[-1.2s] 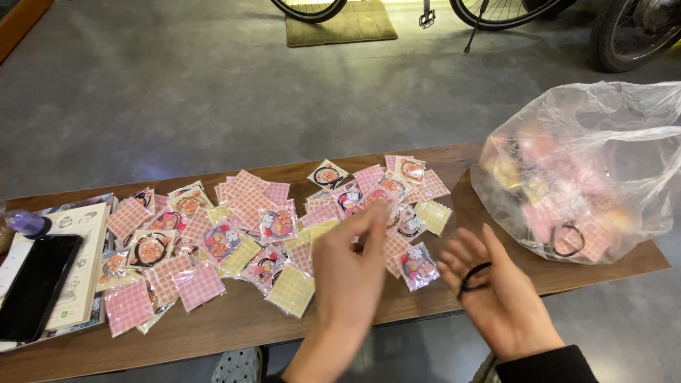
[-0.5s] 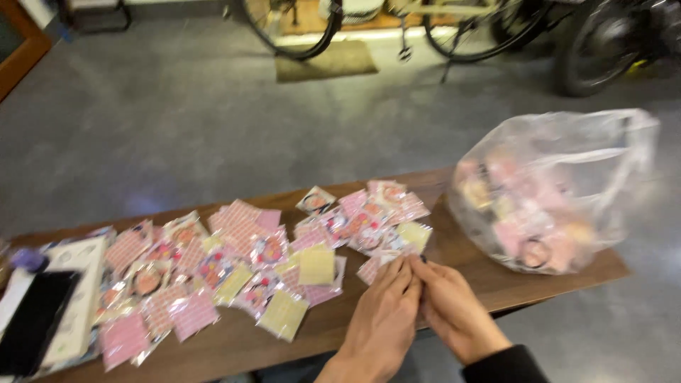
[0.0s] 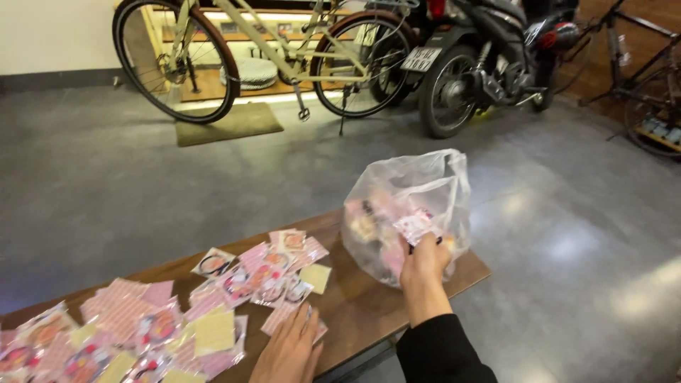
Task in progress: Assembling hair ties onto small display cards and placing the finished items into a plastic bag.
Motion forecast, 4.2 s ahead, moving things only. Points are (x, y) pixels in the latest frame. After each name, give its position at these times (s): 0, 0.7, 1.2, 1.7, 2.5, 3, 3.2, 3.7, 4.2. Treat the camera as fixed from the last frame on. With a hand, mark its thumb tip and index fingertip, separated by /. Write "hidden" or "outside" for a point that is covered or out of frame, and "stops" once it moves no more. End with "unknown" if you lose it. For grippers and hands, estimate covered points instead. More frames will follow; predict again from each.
black hair tie: (426, 244) (421, 227) (418, 217) hidden hidden hidden hidden hidden hidden
pink and white cartoon display card: (417, 227) (417, 204) (424, 216) (420, 225) hidden hidden hidden hidden hidden
pink checkered packet with cartoon front: (305, 328) (305, 328) (305, 328) (293, 322) outside (241, 381) outside outside outside
left hand: (321, 345)/(315, 311) outside/(306, 344) outside/(305, 343) (286, 359)/(289, 337) outside outside outside outside outside
right hand: (425, 236)/(436, 226) (408, 202)/(414, 202) (412, 235)/(417, 236) (331, 244)/(325, 240) outside (265, 382)/(267, 366) outside outside/(251, 368) outside

